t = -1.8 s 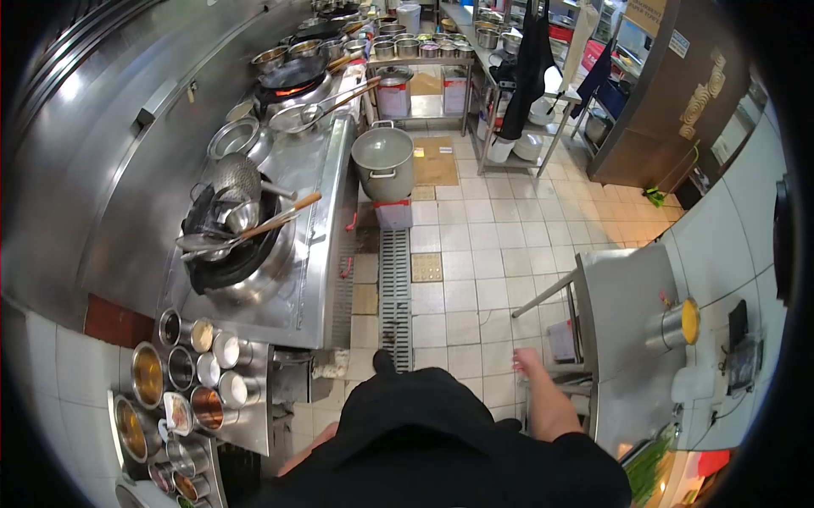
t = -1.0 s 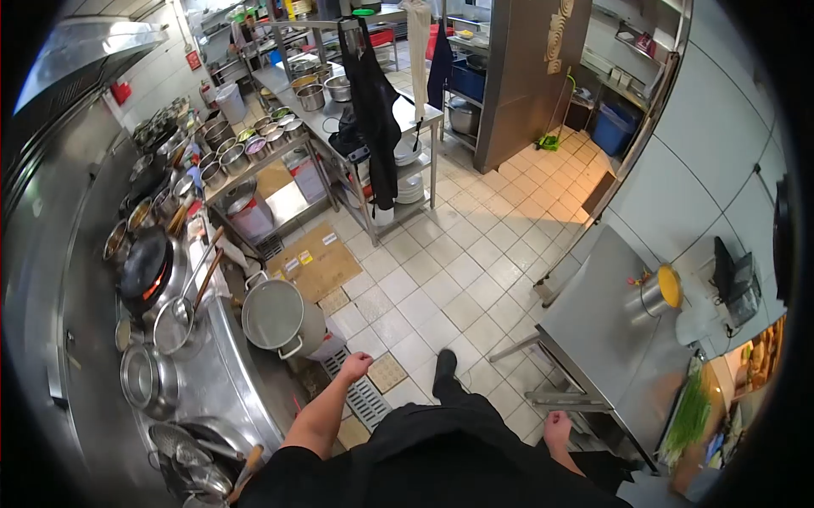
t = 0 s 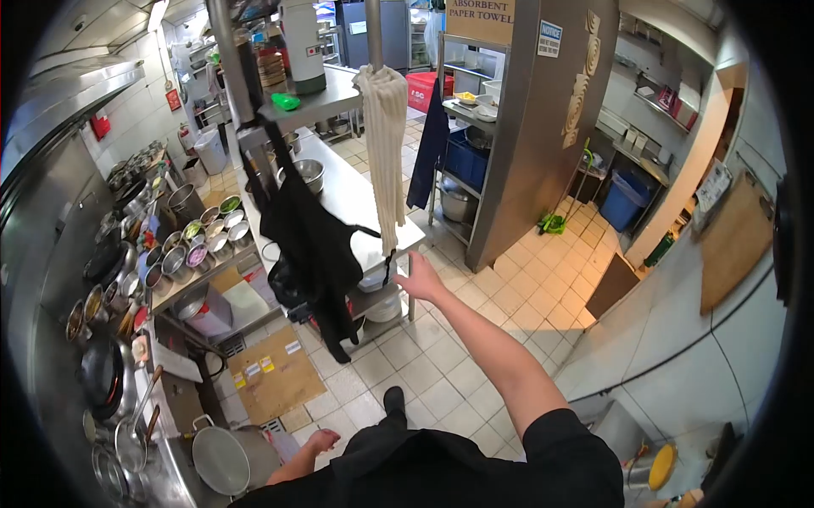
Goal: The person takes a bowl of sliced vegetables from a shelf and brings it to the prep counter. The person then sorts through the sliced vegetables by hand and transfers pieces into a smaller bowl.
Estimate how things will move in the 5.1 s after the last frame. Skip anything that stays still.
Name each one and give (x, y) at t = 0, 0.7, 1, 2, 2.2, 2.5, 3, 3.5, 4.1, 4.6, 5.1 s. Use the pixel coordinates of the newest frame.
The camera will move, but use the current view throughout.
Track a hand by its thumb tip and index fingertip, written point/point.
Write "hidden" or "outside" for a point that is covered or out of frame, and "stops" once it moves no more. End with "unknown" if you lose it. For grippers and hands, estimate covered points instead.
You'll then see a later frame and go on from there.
cream towel: (384, 146) (366, 134) (365, 142) (372, 157) hidden hidden hidden hidden hidden hidden hidden
left hand: (339, 443)/(341, 438) (428, 284)/(424, 287) (447, 251)/(445, 254) (400, 177)/(396, 177) (384, 176)/(382, 178) (369, 182)/(368, 188) (350, 167)/(351, 173) (330, 110)/(329, 114) (327, 129)/(329, 134) (315, 104)/(319, 110) (313, 116)/(320, 119)
right hand: (394, 276)/(414, 253) (425, 183)/(421, 177) (426, 177)/(418, 167) (384, 149)/(374, 147) (376, 137)/(369, 138) (368, 129)/(364, 132) (424, 147)/(428, 147) (395, 130)/(396, 134) (395, 111)/(397, 113) (384, 108)/(387, 112) (376, 105)/(376, 107)

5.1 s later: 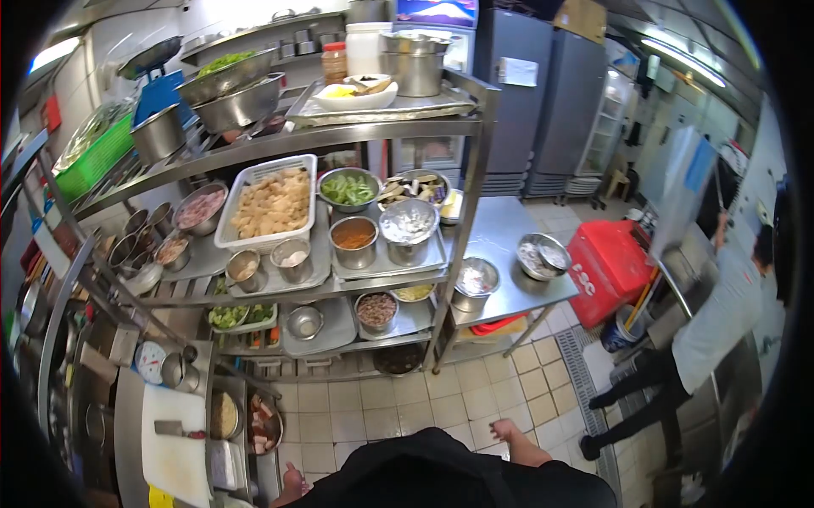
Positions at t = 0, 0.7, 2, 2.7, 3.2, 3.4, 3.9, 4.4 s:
large steel bowl of sliced green vegetables: (348, 189) (348, 189) (348, 189) (348, 189) (348, 189) (348, 189) (349, 187) (354, 169)
left hand: (286, 457)/(303, 471) outside outside outside (326, 507)/outside (329, 490)/(331, 490) (353, 500)/(358, 502) (331, 484)/(334, 484)
right hand: (487, 434)/(485, 430) (462, 408)/(458, 405) (437, 431)/(441, 429) (423, 413)/(420, 413) (364, 197)/(362, 200) (361, 186)/(363, 191) (360, 193)/(362, 193) (370, 166)/(373, 166)

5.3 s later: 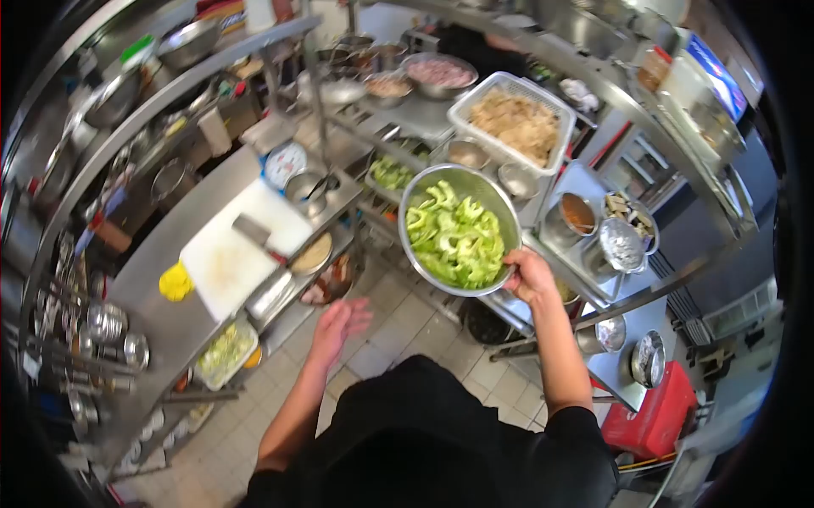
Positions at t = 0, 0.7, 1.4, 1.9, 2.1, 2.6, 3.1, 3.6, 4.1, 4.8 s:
large steel bowl of sliced green vegetables: (459, 231) (372, 317) (425, 296) (389, 307) (380, 306) (376, 309) (330, 321) (238, 309) (215, 265) (214, 265)
green vegetable slice: hidden hidden hidden hidden hidden hidden hidden (484, 187) (261, 223) hidden
left hand: (345, 307)/(357, 305) (338, 348)/(341, 343) (391, 328)/(391, 318) (368, 348)/(362, 337) (361, 348)/(355, 339) (354, 351)/(350, 341) (318, 363)/(316, 359) (235, 344)/(234, 342) (212, 294)/(216, 296) (116, 323)/(113, 324)
right hand: (506, 258)/(499, 253) (406, 323)/(420, 310) (574, 169)/(581, 169) (561, 200)/(561, 194) (561, 199)/(560, 193) (563, 190)/(561, 188) (584, 169)/(585, 166) (485, 189)/(487, 179) (263, 227)/(260, 215) (219, 268)/(214, 261)

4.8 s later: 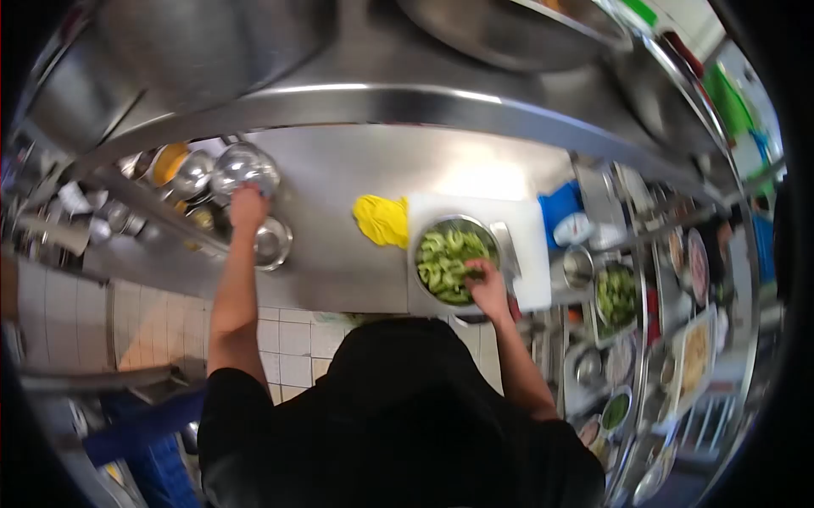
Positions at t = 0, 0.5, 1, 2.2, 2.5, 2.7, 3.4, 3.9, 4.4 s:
small steel bowl: (243, 173) (242, 170) (233, 150) (372, 261) stops
green vegetable slice: hidden hidden hidden (432, 259) (394, 246) (368, 252) (356, 263) hidden hidden
left hand: (265, 198)/(258, 194) (257, 192)/(252, 186) (241, 174)/(240, 168) (323, 293)/(315, 279) (326, 275)/(318, 265) stops
right hand: (469, 280)/(468, 267) (486, 284)/(492, 270) (488, 282)/(490, 266) (436, 270)/(435, 270) (429, 243)/(432, 235) (463, 273)/(466, 270) (363, 258)/(365, 258) (459, 291)/(459, 281) (464, 293)/(466, 288)

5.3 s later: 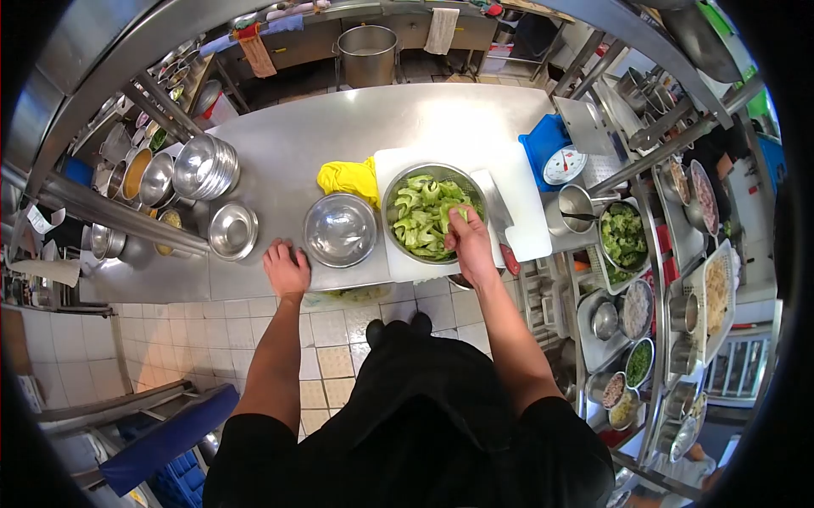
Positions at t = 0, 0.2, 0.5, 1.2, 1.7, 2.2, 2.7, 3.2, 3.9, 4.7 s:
green vegetable slice: (459, 211) (457, 214) (322, 233) (349, 235) stops
green vegetable slice: hidden hidden hidden hidden hidden hidden hidden (370, 210) (329, 243) (329, 243)
right hand: (451, 210)/(448, 210) (445, 210)/(440, 208) (382, 213)/(400, 191) (434, 224)/(437, 210) (467, 190)/(465, 190) (453, 205)/(458, 206) (450, 202)/(458, 205) (417, 176)/(421, 183) (447, 206)/(463, 207) (455, 197)/(456, 194)

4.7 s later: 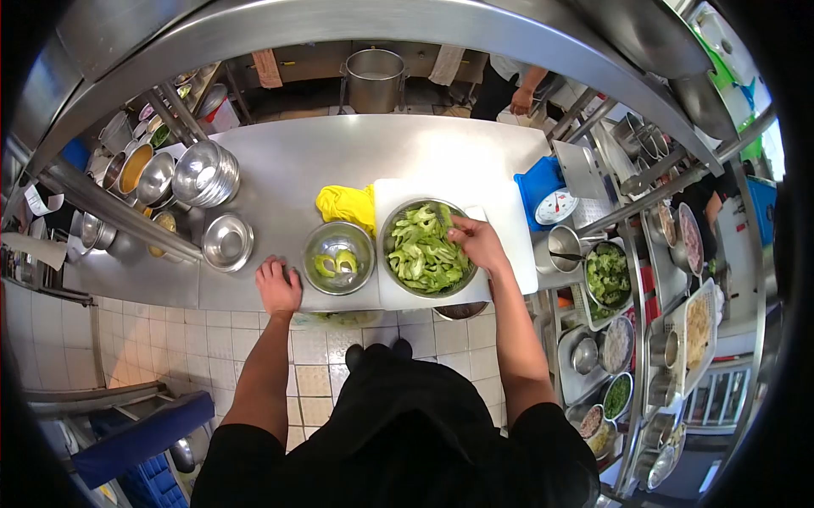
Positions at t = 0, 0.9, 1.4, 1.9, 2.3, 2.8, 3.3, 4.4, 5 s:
green vegetable slice: (446, 217) (333, 251) (333, 251) (333, 251) (333, 251) (333, 251) hidden hidden hidden
green vegetable slice: hidden hidden hidden hidden hidden (382, 228) (342, 274) stops
right hand: (451, 233)/(451, 229) (414, 244)/(419, 232) (450, 234)/(452, 224) (449, 245)/(455, 226) (428, 233)/(426, 217) (394, 230)/(389, 219) (432, 265)/(430, 238) (440, 258)/(448, 258) (436, 252)/(444, 252)

